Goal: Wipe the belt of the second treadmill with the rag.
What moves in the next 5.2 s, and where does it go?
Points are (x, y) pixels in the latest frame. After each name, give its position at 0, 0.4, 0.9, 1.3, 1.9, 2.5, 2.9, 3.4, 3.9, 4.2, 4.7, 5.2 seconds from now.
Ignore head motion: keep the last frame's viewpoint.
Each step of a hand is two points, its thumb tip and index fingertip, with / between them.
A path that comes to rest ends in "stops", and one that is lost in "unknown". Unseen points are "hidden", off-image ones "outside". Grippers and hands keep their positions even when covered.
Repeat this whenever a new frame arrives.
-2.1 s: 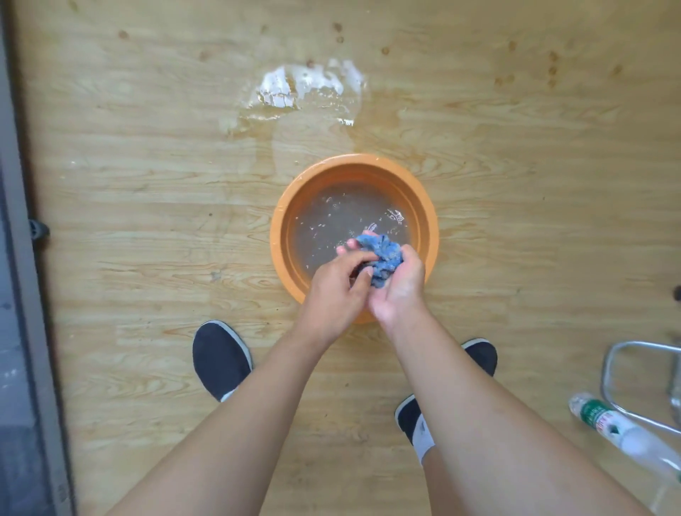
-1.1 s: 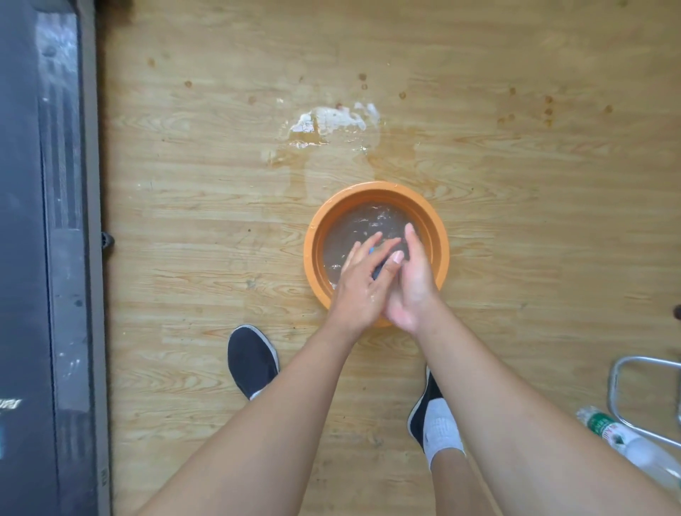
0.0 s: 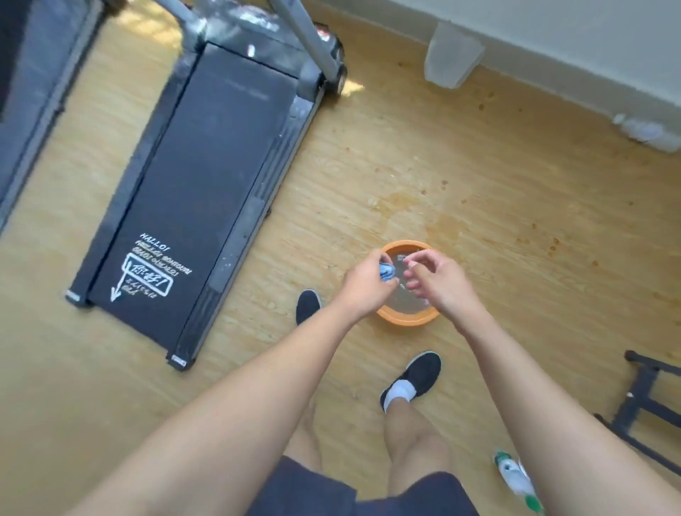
blue-grey striped rag: (386, 272) (134, 324) outside outside outside outside outside outside outside outside outside outside
left hand: (395, 277)/(388, 266) (149, 334)/(139, 325) outside outside outside outside outside outside outside outside outside outside
right hand: (413, 264)/(405, 268) (142, 246)/(158, 256) outside outside outside outside outside outside outside outside outside outside

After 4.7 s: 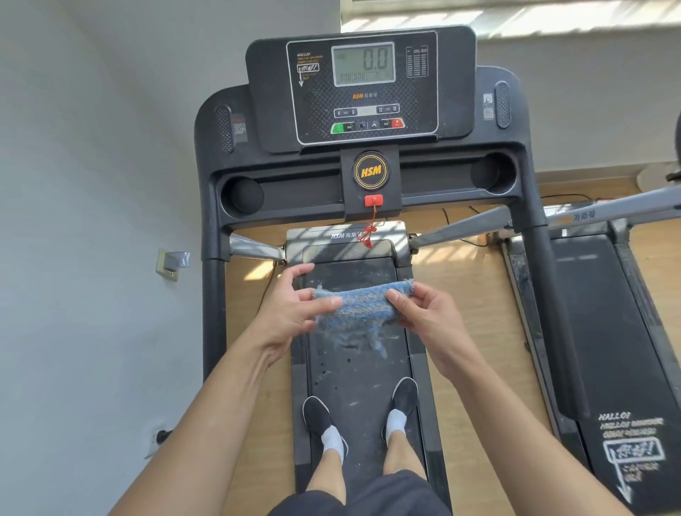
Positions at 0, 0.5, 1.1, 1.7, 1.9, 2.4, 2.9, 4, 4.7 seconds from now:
blue-grey striped rag: (360, 312) (365, 303) (373, 300) (362, 316) (368, 315) (370, 302) (363, 316) (346, 307) (322, 293)
left hand: (345, 303)/(319, 273) (337, 314)/(340, 301) (346, 301)/(344, 298) (350, 287)/(339, 286) (348, 291)/(337, 282) (361, 292)/(349, 295) (358, 295)/(340, 310) (334, 308)/(330, 310) (301, 318)/(296, 312)
right hand: (388, 294)/(383, 292) (389, 319)/(404, 303) (400, 310)/(409, 274) (403, 294)/(419, 296) (401, 293)/(402, 293) (371, 298)/(374, 290) (388, 308)/(387, 274) (348, 304)/(353, 304) (322, 300)/(324, 293)

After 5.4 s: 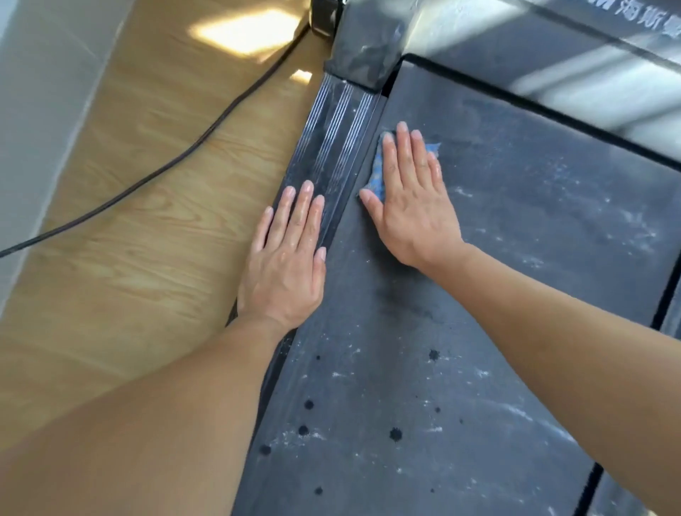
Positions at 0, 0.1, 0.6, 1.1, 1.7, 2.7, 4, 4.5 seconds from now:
blue-grey striped rag: (402, 168) (408, 149) (414, 133) (410, 162) (386, 238) (483, 119) (463, 271) (520, 158)
right hand: (370, 188)/(397, 139) (374, 161)/(401, 115) (373, 169)/(392, 115) (366, 200)/(395, 138) (355, 301)/(365, 226) (427, 161)/(463, 98) (420, 336)/(443, 278) (451, 226)/(497, 162)

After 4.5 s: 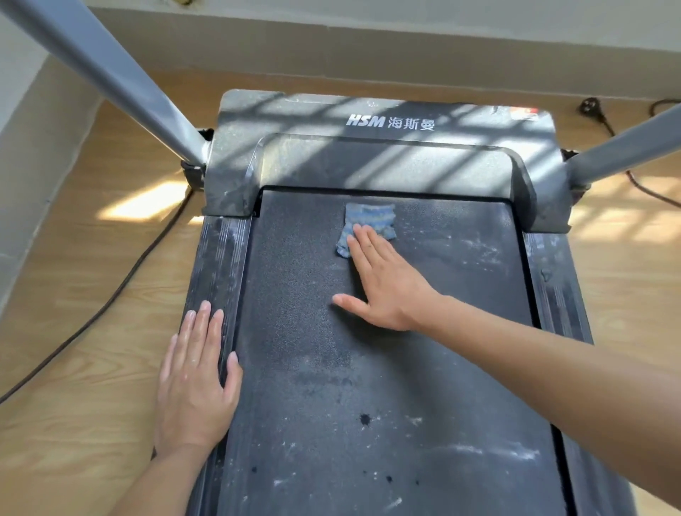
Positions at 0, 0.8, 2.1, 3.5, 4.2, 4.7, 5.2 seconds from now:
blue-grey striped rag: (366, 228) (403, 265) (426, 343) (487, 362) (518, 355) (498, 222) (528, 384)
left hand: (229, 355)/(213, 313) (228, 355)/(211, 312) (245, 352)/(229, 310) (249, 352)/(232, 308) (253, 330)/(231, 302) (253, 316)/(229, 273) (255, 317)/(232, 275)
right hand: (335, 294)/(356, 235) (362, 347)/(392, 275) (398, 436)/(414, 351) (447, 451)/(470, 366) (470, 423)/(505, 353) (451, 259)/(484, 217) (496, 454)/(515, 382)

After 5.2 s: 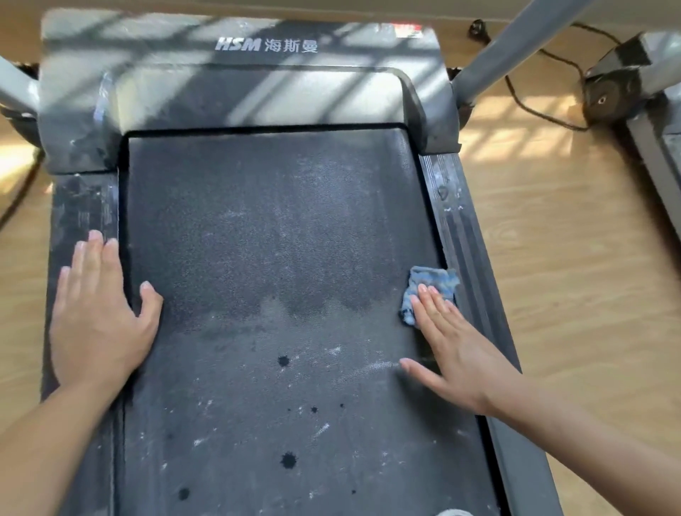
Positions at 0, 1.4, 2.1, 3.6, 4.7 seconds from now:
blue-grey striped rag: (428, 294) (289, 145) (364, 137) (179, 173) (146, 191)
left hand: (140, 283)/(100, 241) (132, 289)/(99, 247) (128, 290)/(101, 249) (137, 291)/(102, 247) (129, 290)/(94, 243)
right hand: (405, 361)/(419, 295) (289, 138)/(293, 134) (383, 143)/(370, 129) (192, 190)/(174, 174) (147, 227)/(125, 218)

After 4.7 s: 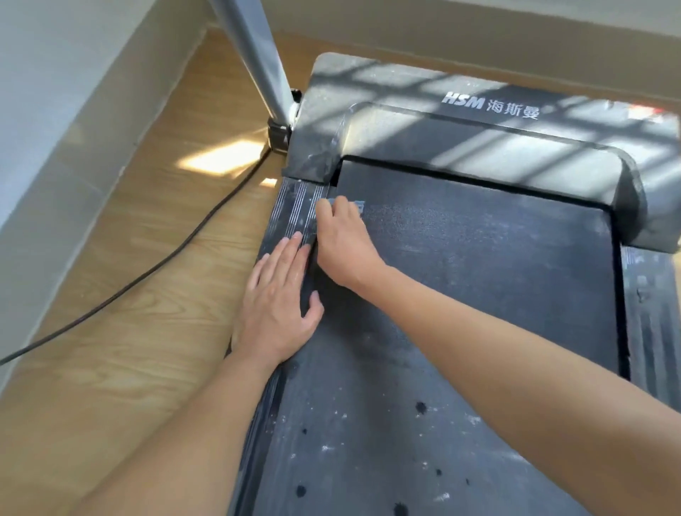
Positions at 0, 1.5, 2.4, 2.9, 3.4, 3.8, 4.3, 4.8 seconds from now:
blue-grey striped rag: (347, 210) (574, 294) (435, 271) (570, 333) (371, 282) (590, 356) (325, 291) (611, 365)
left hand: (311, 290)/(299, 241) (310, 289)/(299, 247) (299, 325)/(287, 278) (304, 324)/(292, 277) (302, 329)/(287, 281) (308, 328)/(293, 280) (269, 329)/(282, 282) (279, 328)/(286, 284)
right hand: (336, 239)/(323, 227) (579, 303)/(585, 298) (435, 293)/(430, 287) (552, 335)/(562, 332) (360, 306)/(360, 290) (593, 355)/(594, 361) (302, 318)/(299, 300) (595, 380)/(589, 373)

